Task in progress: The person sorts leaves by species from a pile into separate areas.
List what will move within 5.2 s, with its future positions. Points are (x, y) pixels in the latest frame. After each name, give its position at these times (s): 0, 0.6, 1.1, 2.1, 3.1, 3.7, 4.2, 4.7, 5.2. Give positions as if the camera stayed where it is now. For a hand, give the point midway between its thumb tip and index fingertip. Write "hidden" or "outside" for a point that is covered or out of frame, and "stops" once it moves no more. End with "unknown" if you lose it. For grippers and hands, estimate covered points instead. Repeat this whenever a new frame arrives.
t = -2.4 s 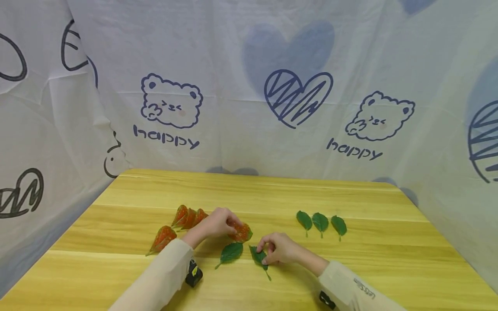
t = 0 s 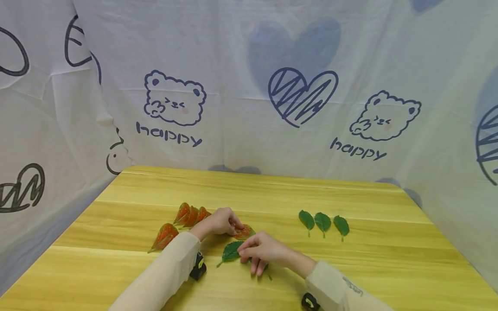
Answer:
green leaf: (232, 251) (235, 249) (242, 251) (258, 249) (299, 245) (315, 250) stops
right hand: (238, 248) (239, 245) (244, 243) (261, 241) (300, 237) (315, 243) (312, 244) (301, 236) (282, 236)

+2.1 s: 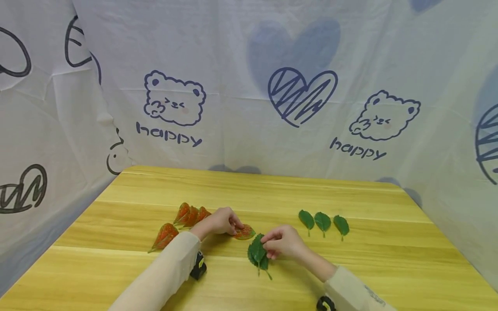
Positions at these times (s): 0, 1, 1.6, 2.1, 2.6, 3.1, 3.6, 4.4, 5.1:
green leaf: (258, 249) (299, 245) (315, 249) stops
right hand: (261, 241) (300, 237) (315, 243) (312, 244) (301, 235) (282, 236) (265, 241) (259, 251) (259, 256)

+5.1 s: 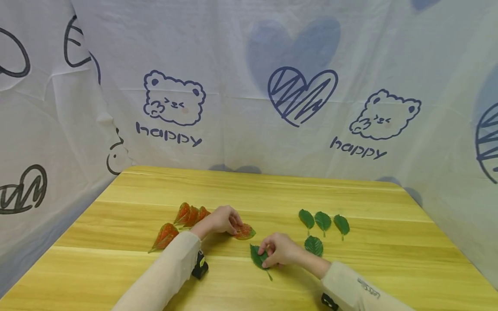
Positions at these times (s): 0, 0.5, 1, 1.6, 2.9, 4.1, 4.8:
red-orange leaf: (244, 232) (244, 232) (237, 231) (215, 230) (186, 241) stops
green leaf: (260, 257) (259, 256) (259, 257) (259, 256) (259, 256) (272, 253) (317, 241)
left hand: (239, 226) (239, 228) (235, 226) (216, 225) (188, 234) (186, 238) (185, 239)
right hand: (259, 256) (260, 256) (260, 256) (260, 256) (259, 255) (270, 249) (313, 238)

